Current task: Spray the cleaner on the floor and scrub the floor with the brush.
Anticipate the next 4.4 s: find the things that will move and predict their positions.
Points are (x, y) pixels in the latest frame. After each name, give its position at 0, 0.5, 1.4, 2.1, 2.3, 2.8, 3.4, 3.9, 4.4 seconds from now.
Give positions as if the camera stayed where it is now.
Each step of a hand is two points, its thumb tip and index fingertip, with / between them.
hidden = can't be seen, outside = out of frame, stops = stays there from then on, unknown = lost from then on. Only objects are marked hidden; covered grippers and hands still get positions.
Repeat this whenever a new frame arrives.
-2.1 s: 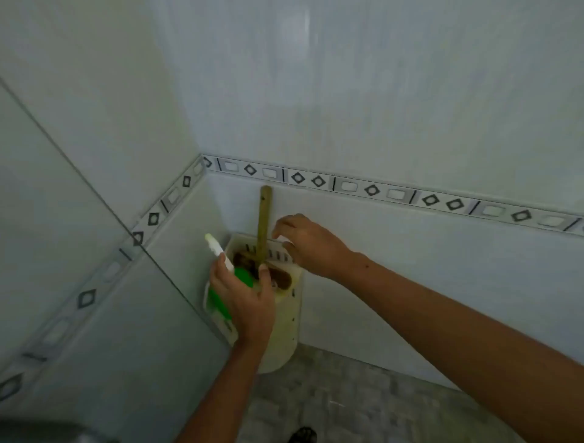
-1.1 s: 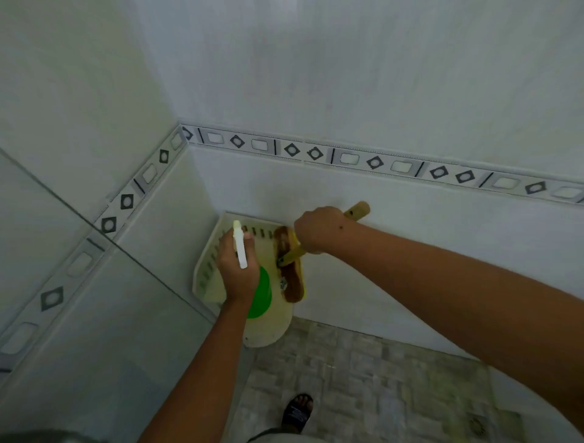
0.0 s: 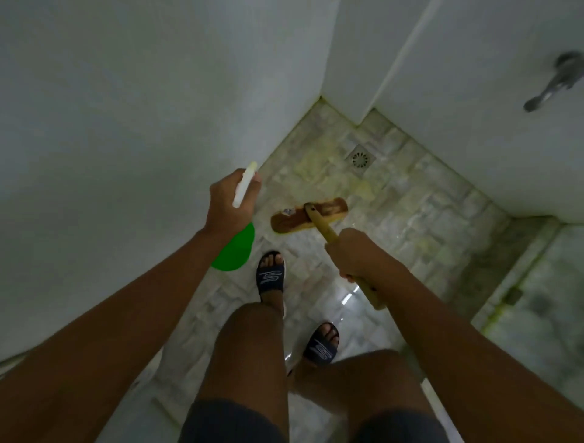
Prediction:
green spray bottle with white nozzle: (235, 242) (260, 221) (260, 220) (256, 221) (255, 221) (255, 222) (254, 218) (255, 208) (262, 200)
wooden-handled scrub brush: (324, 229) (315, 228) (317, 222) (320, 219) (317, 218) (318, 179) (321, 201) (301, 146) (329, 142)
left hand: (254, 176)/(249, 195) (283, 190)/(275, 198) (290, 190)/(276, 199) (281, 185)/(271, 191) (277, 184)/(266, 195) (278, 184)/(266, 192) (275, 178)/(264, 190) (275, 169)/(262, 180) (287, 162)/(272, 172)
right hand: (327, 245)/(335, 254) (316, 236)/(319, 244) (320, 231)/(320, 227) (323, 233)/(322, 237) (318, 231)/(322, 234) (321, 193)/(322, 193) (324, 211)/(329, 215) (308, 147)/(318, 152) (340, 146)/(345, 151)

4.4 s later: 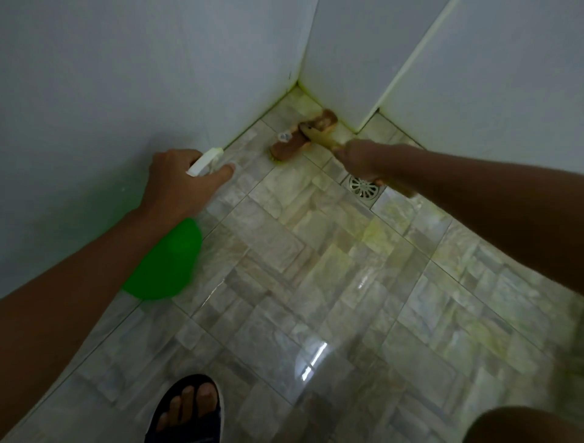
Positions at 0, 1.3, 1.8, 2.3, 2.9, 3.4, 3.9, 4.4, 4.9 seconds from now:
green spray bottle with white nozzle: (167, 251) (125, 317) (84, 342) (81, 363) (125, 341) (196, 314) (213, 304) (217, 300) (256, 278)
wooden-handled scrub brush: (319, 138) (280, 133) (253, 223) (205, 207) (297, 255) (319, 399) (346, 370) (373, 291) (422, 262)
left hand: (233, 163)/(198, 185) (211, 232)/(180, 246) (158, 239)/(134, 255) (151, 252)/(133, 262) (209, 251)/(180, 261) (293, 256)/(256, 257) (309, 245)/(271, 251) (311, 242)/(272, 248) (345, 229)/(311, 233)
right hand: (340, 147)/(346, 159) (302, 152)/(312, 165) (269, 236)/(285, 244) (228, 223)/(240, 227) (306, 274)/(319, 282) (306, 423)/outside (334, 382)/(325, 402) (364, 303)/(361, 324) (415, 274)/(409, 295)

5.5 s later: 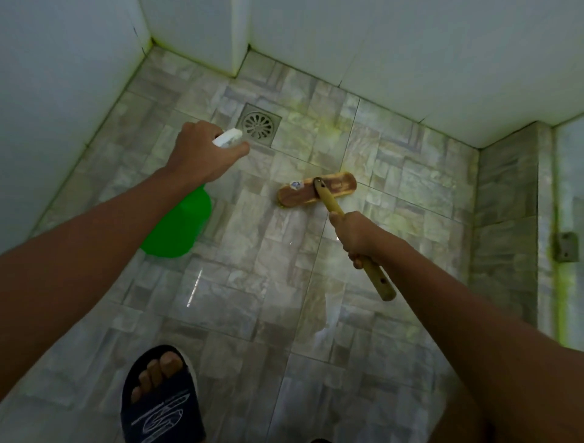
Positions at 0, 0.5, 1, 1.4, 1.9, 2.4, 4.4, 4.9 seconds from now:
green spray bottle with white nozzle: (180, 218) (167, 213) (169, 206) (161, 208) (128, 206) (129, 204) (59, 226) (46, 263)
wooden-handled scrub brush: (329, 201) (343, 120) (325, 139) (318, 148) (273, 67) (254, 66) hidden hidden
left hand: (251, 146)/(220, 159) (224, 126)/(202, 147) (223, 121)/(201, 144) (219, 121)/(192, 145) (172, 113)/(147, 138) (184, 118)/(151, 138) (116, 129)/(78, 154) (113, 166)/(74, 190)
right hand: (331, 212)/(338, 235) (352, 125)/(372, 145) (334, 148)/(355, 166) (324, 159)/(344, 179) (285, 73)/(300, 89) (272, 68)/(285, 85) unknown

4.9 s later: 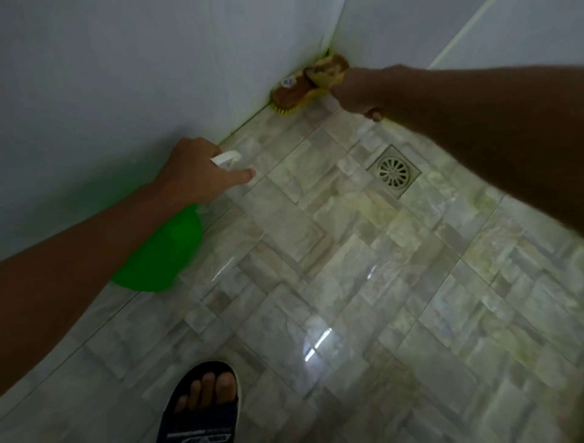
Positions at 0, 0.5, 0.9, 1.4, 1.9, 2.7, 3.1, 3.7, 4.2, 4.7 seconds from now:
green spray bottle with white nozzle: (164, 242) (148, 256) (130, 267) (81, 319) (76, 325) (183, 284) (269, 265) (292, 255) (286, 253) (352, 296)
wooden-handled scrub brush: hidden (302, 98) (352, 169) (256, 131) (302, 230) (383, 245) (416, 327) (440, 230) (416, 256) (413, 411)
left hand: (258, 171)/(214, 180) (242, 173)/(193, 187) (218, 181)/(179, 192) (184, 230)/(136, 242) (174, 233)/(136, 242) (287, 227)/(241, 224) (374, 236)/(328, 220) (397, 233)/(353, 218) (378, 244)/(349, 225) (437, 332)/(417, 302)

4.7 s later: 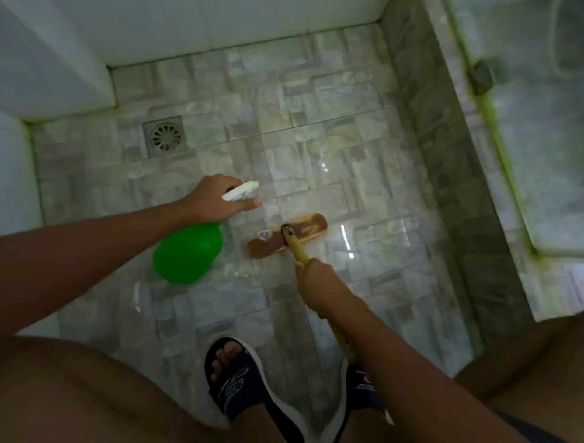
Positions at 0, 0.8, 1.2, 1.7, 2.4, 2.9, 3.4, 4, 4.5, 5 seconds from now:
green spray bottle with white nozzle: (191, 247) (310, 266) (308, 253) (304, 253) (299, 248) (312, 245) (319, 238) (299, 228) (303, 225) (298, 225)
wooden-handled scrub brush: (297, 248) (421, 283) (426, 247) (412, 200) (393, 169) (398, 175) (438, 167) (418, 181) (415, 184) (413, 183)
left hand: (259, 202)/(229, 204) (386, 237)/(362, 234) (370, 207)/(348, 211) (365, 202)/(338, 205) (347, 182)/(323, 195) (359, 178)/(334, 189) (369, 171)/(342, 177) (355, 162)/(328, 176) (358, 162)/(335, 172) (351, 156)/(326, 170)
right hand: (295, 263)/(304, 276) (417, 295)/(414, 311) (427, 261)/(425, 276) (417, 216)/(420, 229) (392, 180)/(399, 193) (410, 194)/(409, 202) (457, 182)/(447, 192) (423, 189)/(432, 210) (418, 197)/(430, 217) (416, 193)/(429, 213)

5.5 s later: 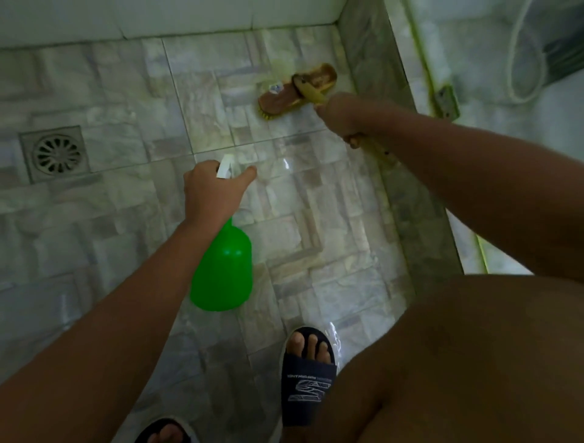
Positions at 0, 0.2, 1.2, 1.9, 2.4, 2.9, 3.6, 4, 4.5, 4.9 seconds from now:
green spray bottle with white nozzle: (223, 260) (220, 260) (211, 226) (216, 209) (177, 226) (132, 267) (77, 288) (69, 291) (38, 331) (34, 335)
wooden-handled scrub brush: (311, 93) (343, 152) (314, 138) (343, 102) (170, 57) (255, 93) (183, 81) (39, 80) outside (42, 143)
left hand: (253, 167)/(227, 188) (251, 162)/(231, 187) (250, 128)/(223, 152) (236, 108)/(220, 133) (165, 133)/(156, 157) (99, 157)/(94, 196) (9, 190)/outside outside outside outside
right hand: (321, 109)/(327, 123) (356, 166)/(369, 183) (319, 150)/(336, 164) (349, 114)/(358, 130) (188, 65)/(223, 64) (270, 97)/(293, 93) (194, 88)/(225, 83) (59, 88)/(99, 82) outside/(24, 86) (57, 146)/(106, 144)

